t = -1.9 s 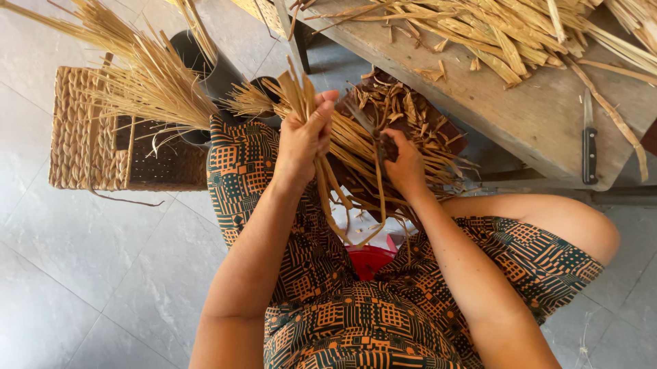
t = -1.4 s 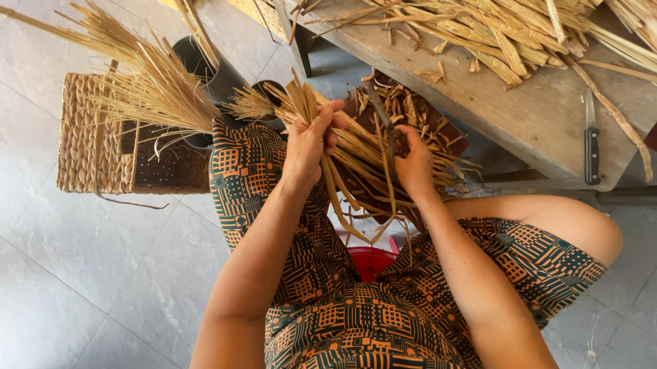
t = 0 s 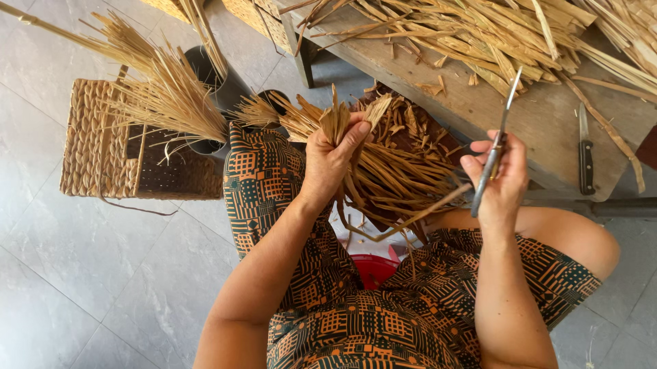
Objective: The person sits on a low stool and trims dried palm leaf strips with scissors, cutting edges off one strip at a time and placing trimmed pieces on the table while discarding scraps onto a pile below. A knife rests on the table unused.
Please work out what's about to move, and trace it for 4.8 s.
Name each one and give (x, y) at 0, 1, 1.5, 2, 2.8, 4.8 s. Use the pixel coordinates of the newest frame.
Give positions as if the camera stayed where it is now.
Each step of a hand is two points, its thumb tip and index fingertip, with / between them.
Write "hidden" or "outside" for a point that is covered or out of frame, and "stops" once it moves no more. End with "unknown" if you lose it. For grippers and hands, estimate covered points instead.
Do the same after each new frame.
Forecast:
metal scissors: (497, 147) (438, 169) (419, 153) (370, 213) (422, 178) (578, 103)
small bunch of dried leaf strips: (342, 144) (366, 153) (282, 117) (366, 157) (352, 146) hidden
left hand: (363, 127)/(367, 116) (391, 148)/(391, 142) (272, 97)/(286, 95) (387, 150)/(396, 144) (379, 146)/(384, 138) unknown
right hand: (463, 157)/(490, 134) (417, 186)/(430, 162) (422, 177)/(432, 150) (385, 208)/(384, 193) (407, 191)/(412, 168) (556, 83)/(583, 82)

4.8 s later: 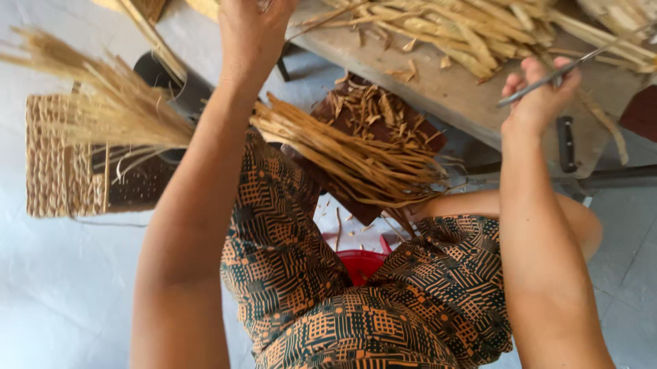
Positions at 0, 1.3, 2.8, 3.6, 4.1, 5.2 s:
metal scissors: (554, 75) (407, 130) (507, 109) (495, 111) (492, 114) (479, 114)
long dried leaf strip: hidden (371, 114) (433, 137) (403, 156) (409, 150) (398, 152)
right hand: (531, 56)/(558, 52) (385, 144)/(401, 121) (453, 127)/(485, 104) (440, 138)/(467, 105) (436, 137)/(468, 107) (424, 137)/(456, 107)

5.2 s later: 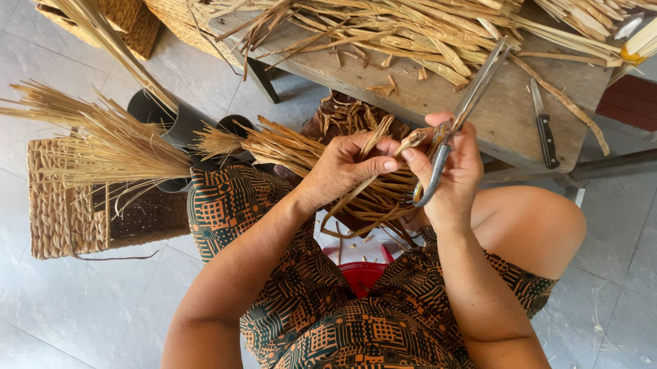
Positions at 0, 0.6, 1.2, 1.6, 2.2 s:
metal scissors: (454, 125) (453, 125) (455, 121) (452, 126) (387, 141)
long dried leaf strip: (382, 167) (384, 164) (385, 167) (388, 155) (354, 163)
left hand: (390, 161)/(399, 153) (388, 152)/(397, 150) (390, 154)/(392, 149) (395, 155)/(397, 148) (364, 125)/(366, 122)
right hand: (405, 150)/(431, 120) (406, 148)/(433, 117) (411, 152)/(432, 116) (407, 147)/(433, 119) (363, 169)/(390, 130)

